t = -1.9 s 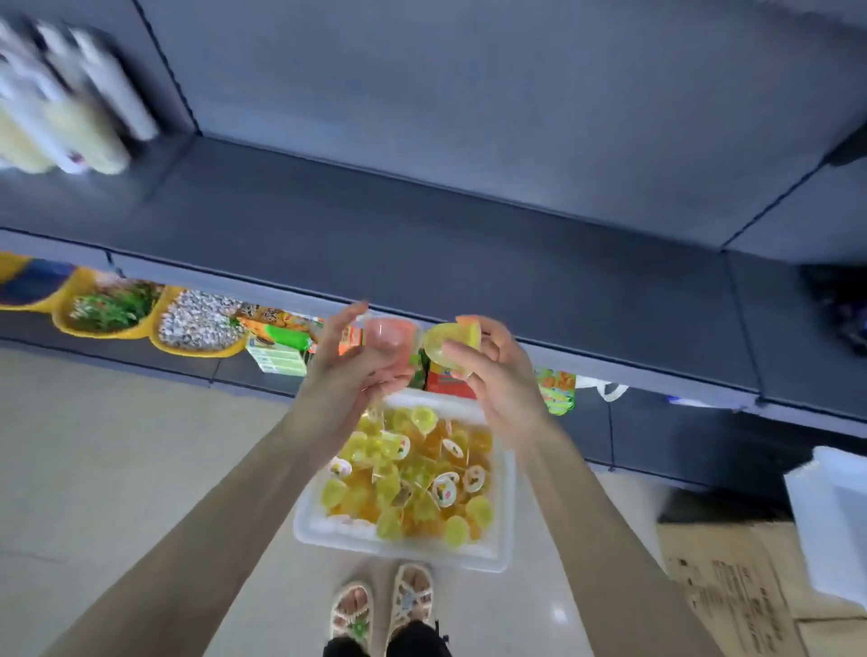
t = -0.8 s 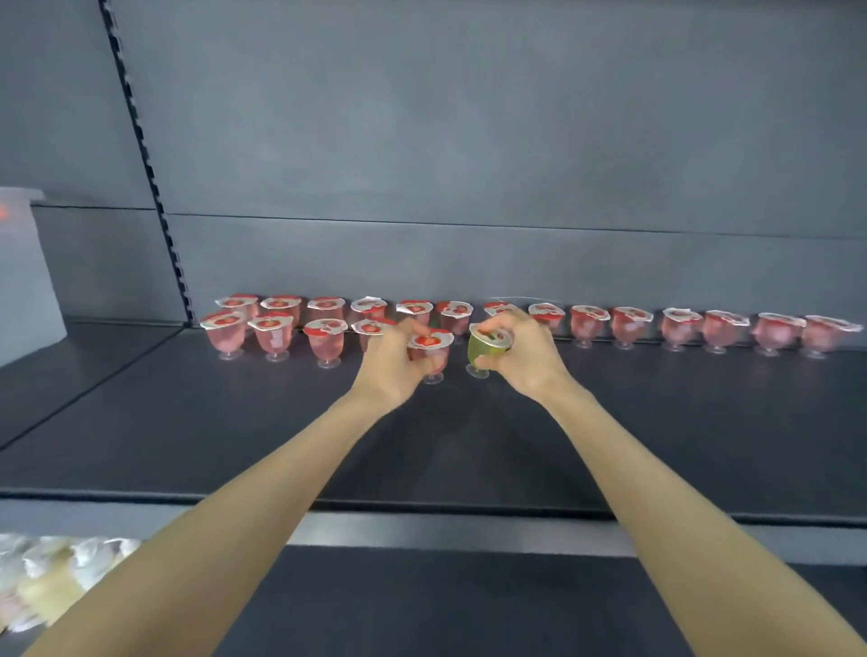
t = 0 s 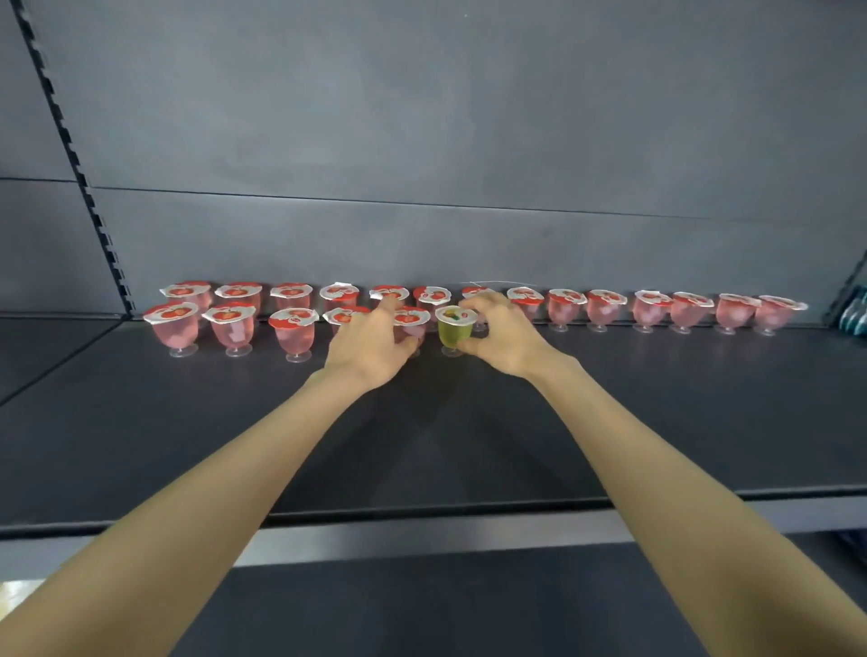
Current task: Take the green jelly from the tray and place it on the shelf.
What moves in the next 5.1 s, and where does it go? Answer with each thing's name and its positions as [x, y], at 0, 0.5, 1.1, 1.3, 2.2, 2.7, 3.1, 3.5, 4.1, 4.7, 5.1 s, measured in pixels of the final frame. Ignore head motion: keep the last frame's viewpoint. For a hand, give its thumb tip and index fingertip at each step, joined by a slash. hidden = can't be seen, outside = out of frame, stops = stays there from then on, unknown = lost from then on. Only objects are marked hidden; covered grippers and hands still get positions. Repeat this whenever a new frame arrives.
green jelly cup: hidden hidden hidden hidden outside outside outside outside [638, 489] [543, 344] [525, 330]
green jelly cup: hidden hidden hidden hidden outside outside outside outside [724, 460] [616, 337] [573, 324]
left hand: [417, 330]/[403, 295] [564, 437]/[544, 372] outside outside outside outside outside outside [646, 494]/[595, 444] [550, 356]/[528, 321] [526, 339]/[507, 307]
right hand: [452, 345]/[453, 307] [628, 405]/[614, 359] outside outside outside outside outside outside [679, 443]/[670, 399] [588, 341]/[585, 326] [554, 326]/[552, 313]

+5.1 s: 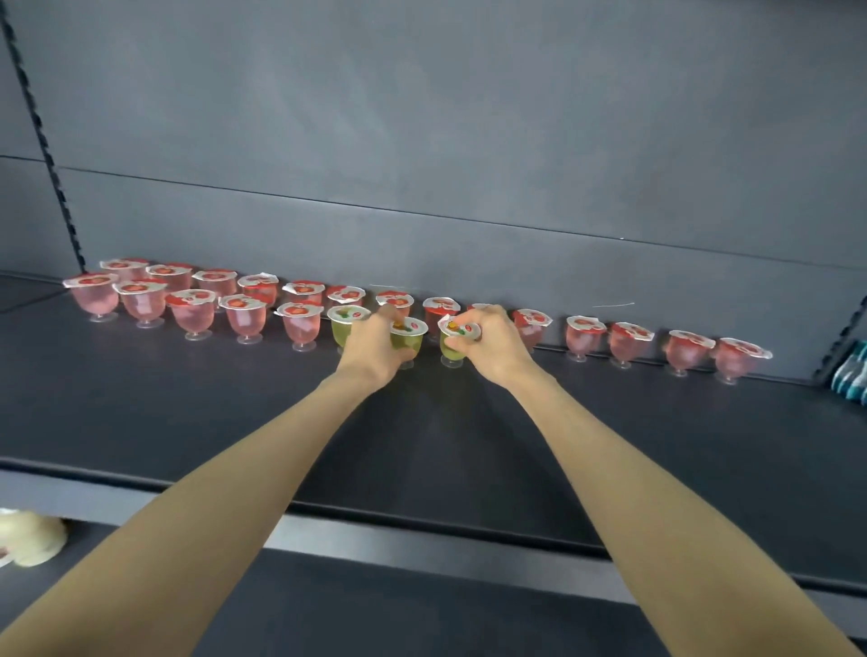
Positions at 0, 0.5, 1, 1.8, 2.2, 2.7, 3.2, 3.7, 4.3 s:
green jelly cup: hidden hidden hidden hidden outside outside outside outside [499, 525]
green jelly cup: outside outside outside outside outside outside outside outside [610, 553]
left hand: [411, 347]/[401, 314] [405, 355]/[393, 309] [429, 576]/[428, 492] outside outside outside outside outside [540, 614]/[507, 547]
right hand: [447, 339]/[455, 326] [451, 357]/[460, 322] [528, 534]/[534, 479] outside outside outside outside outside [628, 638]/[635, 570]

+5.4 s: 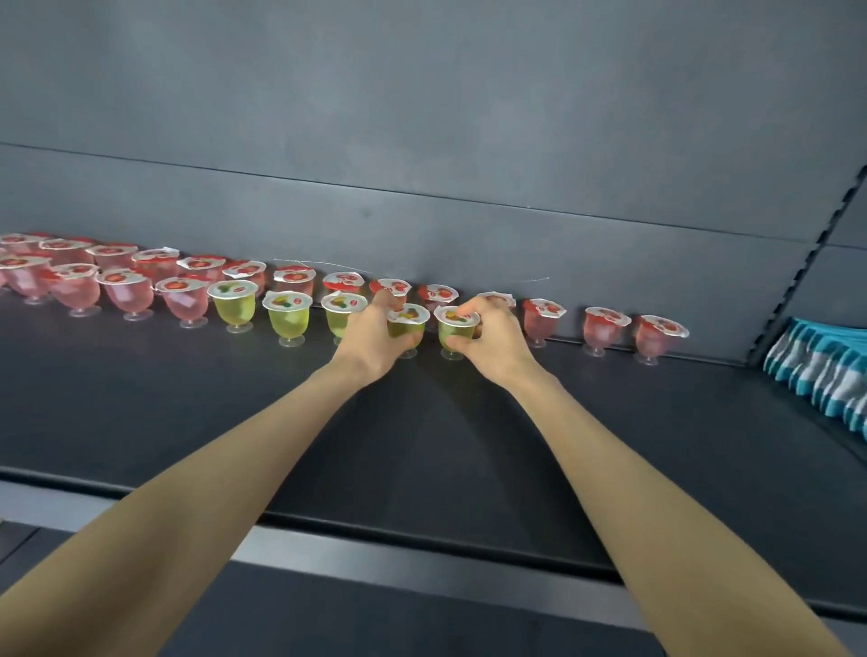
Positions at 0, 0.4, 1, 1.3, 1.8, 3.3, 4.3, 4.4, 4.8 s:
green jelly cup: hidden hidden hidden hidden hidden outside [611, 542] [590, 459] [553, 352]
green jelly cup: hidden hidden hidden hidden hidden outside [695, 518] [660, 451] [591, 353]
left hand: [418, 331]/[400, 303] [403, 345]/[391, 305] outside/[292, 592] outside outside outside [569, 485]/[548, 439] [562, 436]/[544, 396] [541, 356]/[521, 323]
right hand: [446, 338]/[451, 314] [450, 343]/[459, 312] [359, 647]/[384, 564] outside outside outside [626, 485]/[636, 440] [610, 443]/[615, 400] [565, 359]/[568, 330]

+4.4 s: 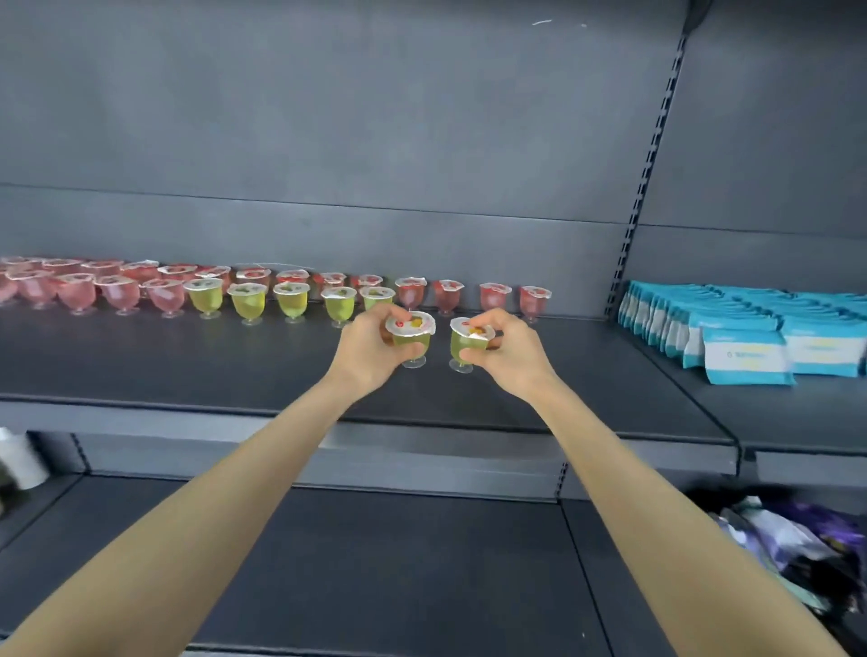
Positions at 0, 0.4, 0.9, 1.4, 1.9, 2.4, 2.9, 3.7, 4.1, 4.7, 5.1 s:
green jelly cup: [410, 336] [422, 310] [421, 310] [399, 315] stops
green jelly cup: [469, 341] [461, 312] [455, 312] stops
green jelly cup: hidden hidden hidden hidden hidden hidden outside outside outside outside [272, 571]
green jelly cup: hidden hidden hidden hidden outside outside outside outside outside outside [328, 573]
left hand: [424, 349]/[412, 324] [434, 315]/[420, 293] [425, 320]/[417, 299] [322, 351]/[328, 312] [130, 543]/[153, 471] outside outside outside outside outside [272, 565]/[293, 545]
right hand: [462, 355]/[464, 327] [456, 319]/[459, 298] [448, 327]/[453, 299] [378, 347]/[387, 308] [225, 531]/[244, 471] outside outside outside outside outside [306, 583]/[334, 542]

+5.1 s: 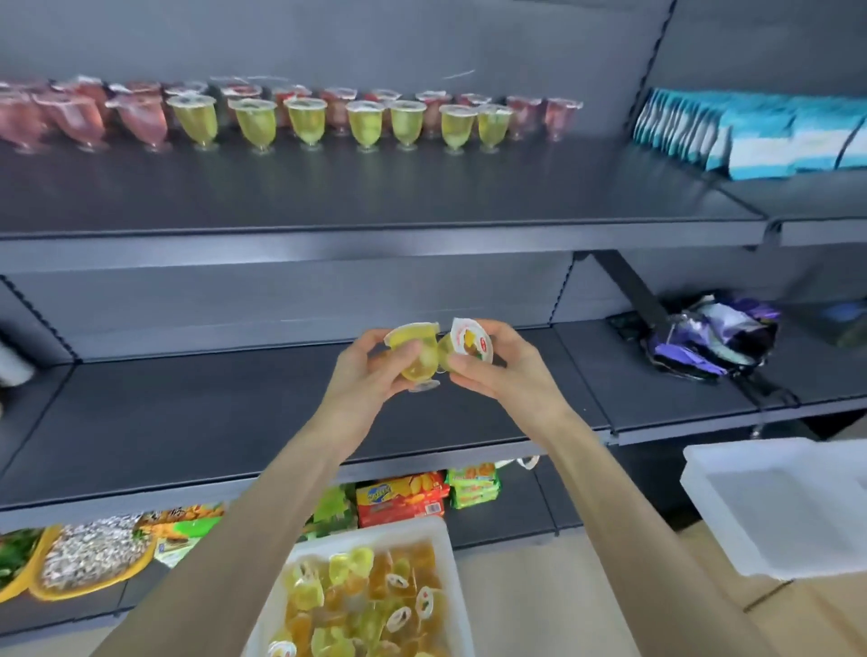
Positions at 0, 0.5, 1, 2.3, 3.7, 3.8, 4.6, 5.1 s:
green jelly cup: [416, 352] [595, 209] [560, 133] [540, 133] stops
green jelly cup: [465, 347] [643, 202] [615, 126] [576, 131] stops
green jelly cup: hidden hidden hidden hidden [234, 648] [244, 648] [289, 652] [294, 649]
left hand: [423, 343]/[415, 339] [612, 203]/[591, 185] [573, 140]/[563, 118] [572, 96]/[558, 67] [252, 576]/[245, 537] [259, 596]/[252, 562] [298, 643]/[279, 626] [304, 626]/[286, 630]
right hand: [448, 357]/[456, 328] [637, 204]/[634, 180] [610, 119]/[611, 110] [610, 99]/[605, 69] [319, 556]/[327, 525] [319, 578]/[327, 551] [312, 644]/[328, 623] [326, 640]/[346, 628]

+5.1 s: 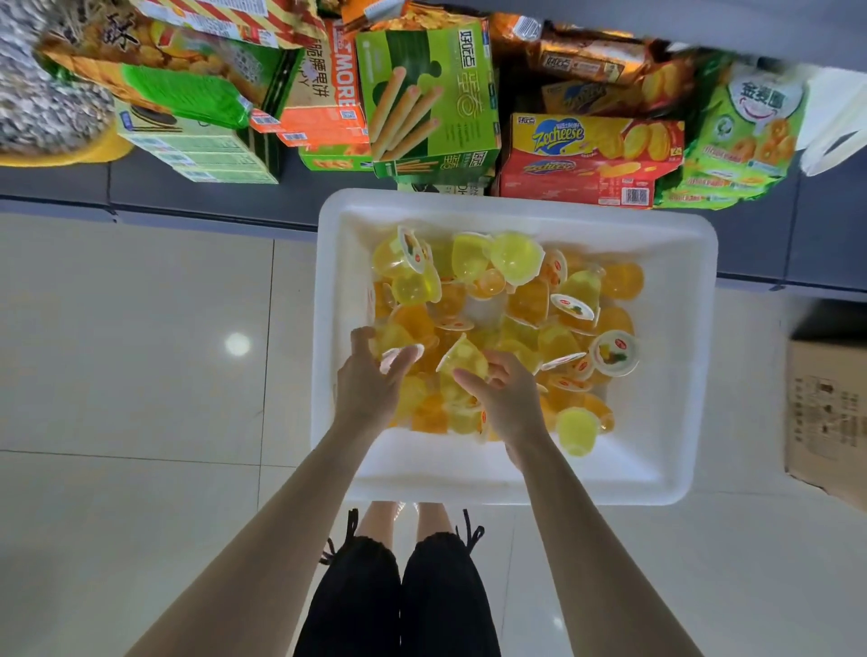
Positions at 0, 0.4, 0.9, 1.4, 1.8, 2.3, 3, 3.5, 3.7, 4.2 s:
green jelly cup: [396, 358] [411, 366] [396, 402] hidden hidden hidden hidden hidden hidden hidden
green jelly cup: [462, 363] [464, 367] [663, 378] hidden hidden hidden hidden hidden hidden hidden
left hand: [419, 341]/[382, 330] [419, 346]/[386, 355] unknown
right hand: [453, 368]/[479, 349] [458, 369]/[475, 363] [714, 445]/[811, 495] unknown

